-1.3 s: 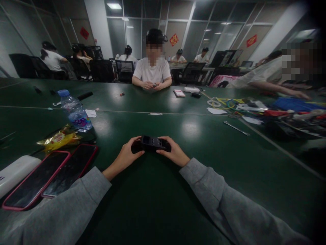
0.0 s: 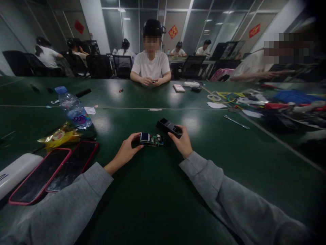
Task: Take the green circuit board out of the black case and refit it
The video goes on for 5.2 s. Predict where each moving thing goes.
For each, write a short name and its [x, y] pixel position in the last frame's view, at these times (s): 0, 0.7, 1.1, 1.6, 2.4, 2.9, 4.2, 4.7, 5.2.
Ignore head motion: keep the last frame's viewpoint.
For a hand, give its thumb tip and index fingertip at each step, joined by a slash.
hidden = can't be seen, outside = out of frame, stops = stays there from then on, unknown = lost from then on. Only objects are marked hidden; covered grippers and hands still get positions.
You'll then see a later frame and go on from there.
black plastic case: [170, 128] [169, 130] [169, 127] [155, 136] [152, 144] stops
left hand: [142, 146]/[142, 134] [142, 146]/[142, 134] [142, 146]/[142, 135] [143, 146]/[142, 134] [148, 150]/[144, 135] [149, 151]/[145, 136] [148, 151]/[145, 136] stops
right hand: [170, 133]/[175, 126] [168, 134]/[176, 125] [169, 133]/[174, 125] [159, 143]/[161, 130] [157, 151]/[156, 138] [160, 143]/[159, 135] [162, 140]/[161, 134] [161, 140]/[158, 136] [161, 139]/[159, 136]

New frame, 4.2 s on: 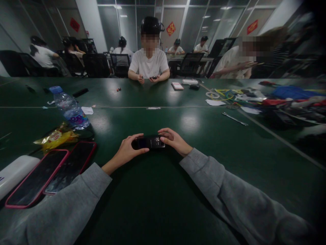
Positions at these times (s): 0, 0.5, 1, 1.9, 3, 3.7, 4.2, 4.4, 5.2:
black plastic case: [151, 142] [150, 141] [151, 141] [153, 139] [168, 127] [167, 127] [156, 134] [154, 136] [151, 144]
left hand: [147, 150]/[143, 135] [146, 148]/[142, 131] [146, 147]/[143, 134] [144, 143]/[141, 132] [142, 147]/[141, 133] [142, 145]/[141, 134] [142, 145]/[140, 134] [143, 146]/[140, 133] [148, 150]/[145, 136]
right hand: [161, 139]/[159, 132] [159, 138]/[157, 135] [159, 138]/[158, 135] [155, 146]/[155, 133] [169, 131]/[173, 123] [169, 132]/[173, 122] [159, 143]/[161, 129] [158, 144]/[159, 130] [157, 151]/[153, 138]

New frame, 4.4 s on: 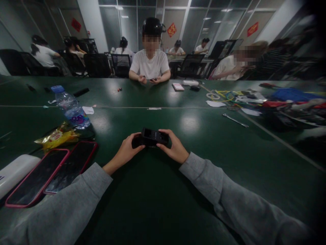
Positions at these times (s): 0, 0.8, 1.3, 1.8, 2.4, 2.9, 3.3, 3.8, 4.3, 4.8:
black plastic case: [155, 137] [152, 144] [150, 143] [151, 144] [152, 143] stops
left hand: [144, 146]/[141, 133] [149, 150]/[146, 137] [148, 150]/[145, 138] [150, 153]/[146, 136] [145, 144]/[145, 138] [144, 140]/[145, 137] [142, 138]/[144, 137] [143, 138]/[145, 137] [147, 150]/[144, 131] [147, 148]/[146, 135]
right hand: [158, 144]/[160, 131] [158, 151]/[154, 138] [160, 145]/[157, 135] [161, 146]/[161, 136] [163, 144]/[163, 134] [161, 145]/[160, 135] [162, 140]/[161, 133] [164, 139]/[163, 133] [162, 138]/[160, 133] [162, 137]/[158, 135]

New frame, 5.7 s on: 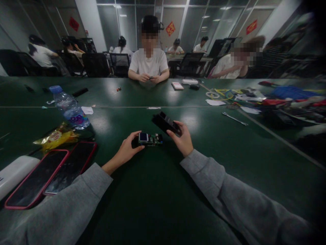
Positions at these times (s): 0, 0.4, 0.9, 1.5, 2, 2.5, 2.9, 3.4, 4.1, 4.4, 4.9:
black plastic case: [167, 125] [168, 127] [168, 127] [163, 125] [153, 137] [152, 140] [151, 142] stops
right hand: [167, 132]/[173, 123] [169, 133]/[174, 124] [168, 133]/[175, 122] [167, 133]/[172, 120] [158, 144]/[158, 129] [158, 147]/[156, 134] [157, 148]/[157, 136] [160, 144]/[160, 134] [162, 143]/[163, 133] [162, 143]/[163, 133] [161, 141]/[160, 133]

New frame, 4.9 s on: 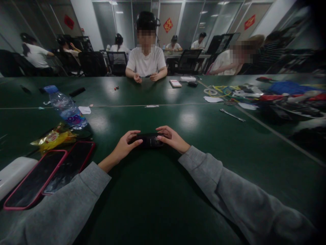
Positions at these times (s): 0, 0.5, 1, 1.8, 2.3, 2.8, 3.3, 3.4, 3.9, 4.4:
black plastic case: [150, 140] [152, 140] [151, 139] [151, 137] [164, 122] [162, 127] [156, 127] [154, 130] [149, 138] [148, 141]
right hand: [158, 138]/[157, 130] [160, 136]/[160, 130] [158, 135]/[159, 132] [155, 143]/[155, 130] [165, 129]/[172, 122] [163, 133]/[169, 123] [161, 134]/[164, 122] [158, 137]/[160, 124] [154, 146]/[153, 132] [156, 141]/[154, 133]

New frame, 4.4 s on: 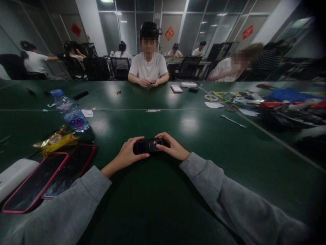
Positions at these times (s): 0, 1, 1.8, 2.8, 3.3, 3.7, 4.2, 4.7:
black plastic case: [150, 146] [150, 144] [151, 144] [151, 144] [153, 144] [153, 143] [153, 142] [164, 128]
left hand: [148, 155]/[144, 138] [146, 151]/[143, 136] [143, 144]/[143, 137] [142, 142]/[142, 136] [141, 141]/[140, 137] [146, 151]/[142, 137] [145, 150]/[140, 137] [142, 148]/[141, 137]
right hand: [157, 146]/[156, 138] [159, 145]/[158, 136] [159, 144]/[159, 137] [158, 144]/[158, 138] [156, 153]/[155, 140] [155, 151]/[156, 139] [157, 148]/[157, 135] [165, 136]/[173, 125]

